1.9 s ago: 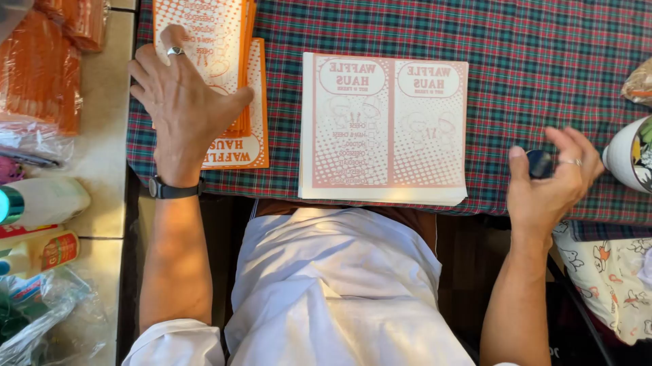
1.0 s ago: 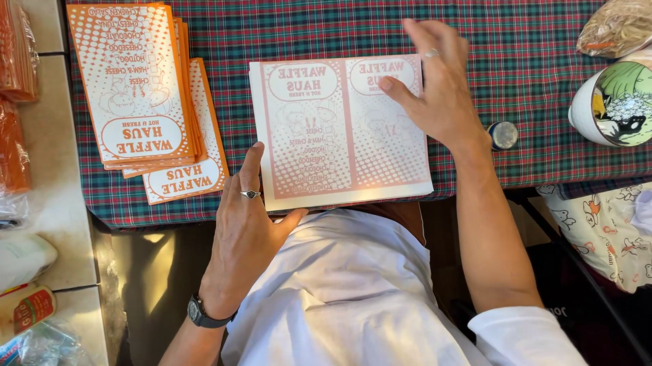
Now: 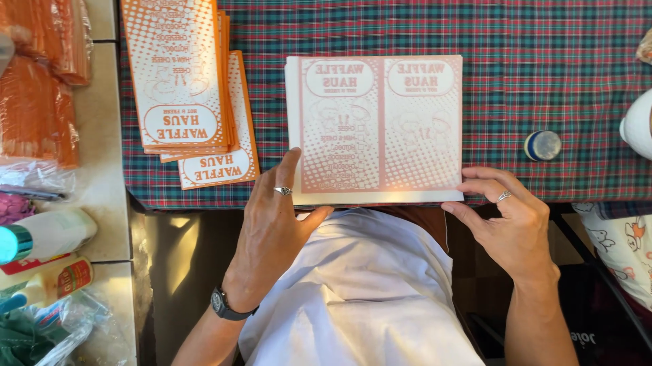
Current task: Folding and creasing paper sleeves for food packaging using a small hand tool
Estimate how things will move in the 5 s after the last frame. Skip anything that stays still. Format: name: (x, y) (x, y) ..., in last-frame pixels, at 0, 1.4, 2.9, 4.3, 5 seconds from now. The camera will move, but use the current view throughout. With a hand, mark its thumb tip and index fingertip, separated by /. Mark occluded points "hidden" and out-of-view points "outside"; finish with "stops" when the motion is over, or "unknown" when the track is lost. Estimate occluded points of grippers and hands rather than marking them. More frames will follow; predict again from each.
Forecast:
left hand: (327, 207)/(296, 151) (324, 204)/(303, 191) (313, 204)/(305, 191) (319, 204)/(290, 172) (334, 211)/(289, 142)
right hand: (444, 204)/(460, 187) (445, 199)/(457, 187) (446, 197)/(460, 189) (340, 106)/(353, 63) (441, 205)/(457, 159)

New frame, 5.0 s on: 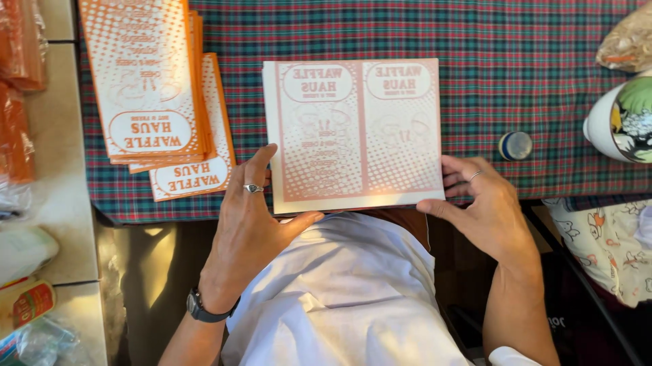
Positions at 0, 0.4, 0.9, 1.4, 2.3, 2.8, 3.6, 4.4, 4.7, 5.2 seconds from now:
left hand: (318, 216)/(269, 147) (315, 210)/(293, 167) (315, 205)/(293, 178) (324, 218)/(284, 164) (343, 215)/(310, 174) (341, 213)/(336, 200) (352, 203)/(335, 202) (352, 199)/(337, 197) (353, 200)/(338, 196) (356, 202)/(345, 192)
right hand: (423, 205)/(437, 160) (424, 211)/(448, 154) (426, 200)/(436, 184) (431, 174)/(451, 142) (390, 116)/(400, 79) (416, 213)/(424, 196) (415, 198)/(423, 195) (417, 199)/(423, 194) (412, 202)/(423, 192) (376, 199)/(380, 199)

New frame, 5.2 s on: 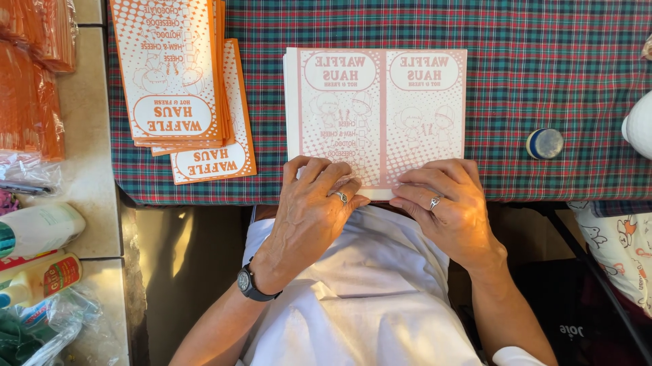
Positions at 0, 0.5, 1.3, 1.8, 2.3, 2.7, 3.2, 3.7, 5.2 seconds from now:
left hand: (371, 195)/(360, 185) (369, 194)/(358, 185) (369, 185)/(357, 182) (368, 194)/(357, 183) (369, 187)/(357, 182) (363, 189)/(351, 187) (363, 195)/(351, 186) (363, 194)/(352, 186) (302, 200)/(297, 186)
right hand: (392, 194)/(397, 193) (395, 191)/(396, 190) (393, 192)/(395, 188) (393, 191)/(395, 189) (388, 197)/(394, 190) (393, 187)/(398, 186) (387, 189)/(394, 190) (386, 194)/(393, 190) (382, 189)/(383, 189)

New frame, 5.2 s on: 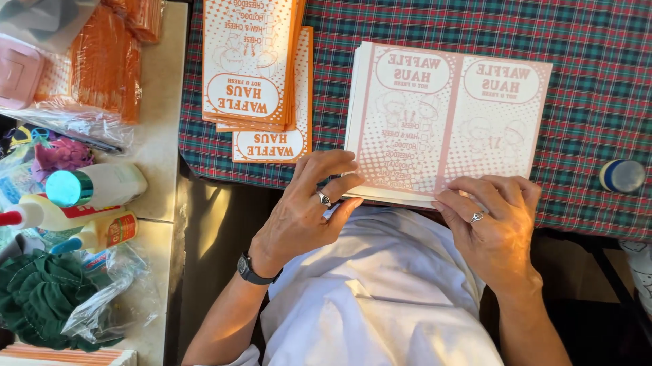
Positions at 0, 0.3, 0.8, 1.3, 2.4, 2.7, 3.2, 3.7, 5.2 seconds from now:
left hand: (360, 195)/(360, 181) (358, 188)/(354, 183) (359, 189)/(351, 190) (361, 187)/(355, 186) (361, 171)/(349, 182) (363, 171)/(348, 179) (361, 179)/(386, 186) (367, 213)/(384, 186) (392, 206)/(467, 189)
right hand: (438, 197)/(439, 197) (436, 195)/(440, 197) (435, 195)/(439, 201) (438, 193)/(440, 199) (436, 194)/(444, 184) (436, 192)/(443, 184) (436, 193)/(443, 186) (436, 189)/(444, 186) (479, 198)/(487, 196)

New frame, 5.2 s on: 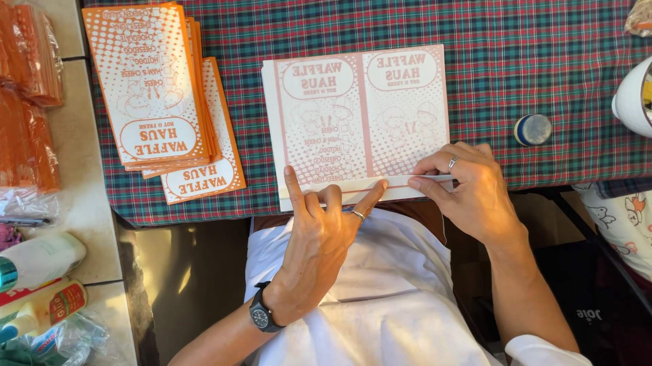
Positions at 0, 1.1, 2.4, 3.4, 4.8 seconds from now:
small round blue jar (creasing tool): (533, 129) (533, 129) (440, 186) (355, 191) (324, 192)
left hand: (330, 209)/(390, 177) (338, 211)/(394, 178) (335, 208)/(389, 176) (337, 215)/(336, 190) (341, 211)/(326, 186)
right hand: (409, 182)/(416, 178) (475, 160)/(472, 153) (424, 197)/(429, 181) (346, 201)/(343, 189) (327, 199)/(322, 173)

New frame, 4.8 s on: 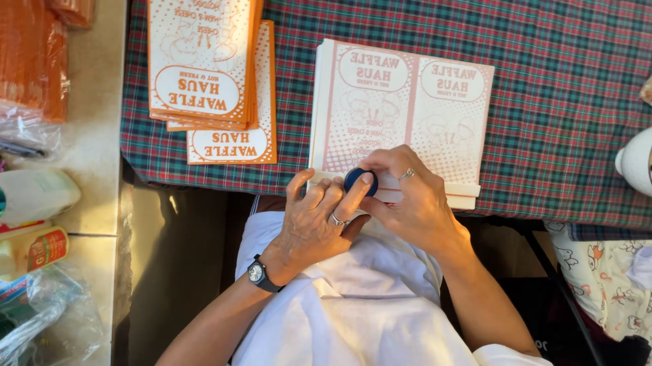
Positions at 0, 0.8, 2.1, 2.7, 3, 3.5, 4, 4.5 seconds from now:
small round blue jar (creasing tool): (361, 183) (361, 183) (322, 177) (281, 164) (298, 176) (286, 150) stops
unfolded Waffle Haus paper sleeve sheet: (406, 119) (408, 120) (407, 123) (408, 119) (413, 120) (415, 124) (410, 125) (398, 104)
left hand: (368, 206)/(366, 177) (378, 224)/(373, 177) (335, 190)/(333, 189) (302, 164)/(298, 155) (320, 176)/(327, 169) (314, 179)/(306, 196) (347, 198)/(357, 171) (389, 182)/(392, 178)
right hand: (360, 191)/(366, 164) (351, 190)/(371, 161) (397, 196)/(396, 193) (396, 198)/(395, 193) (397, 198)/(397, 195) (395, 189)/(401, 189) (402, 183)/(392, 194) (454, 153)/(450, 156)

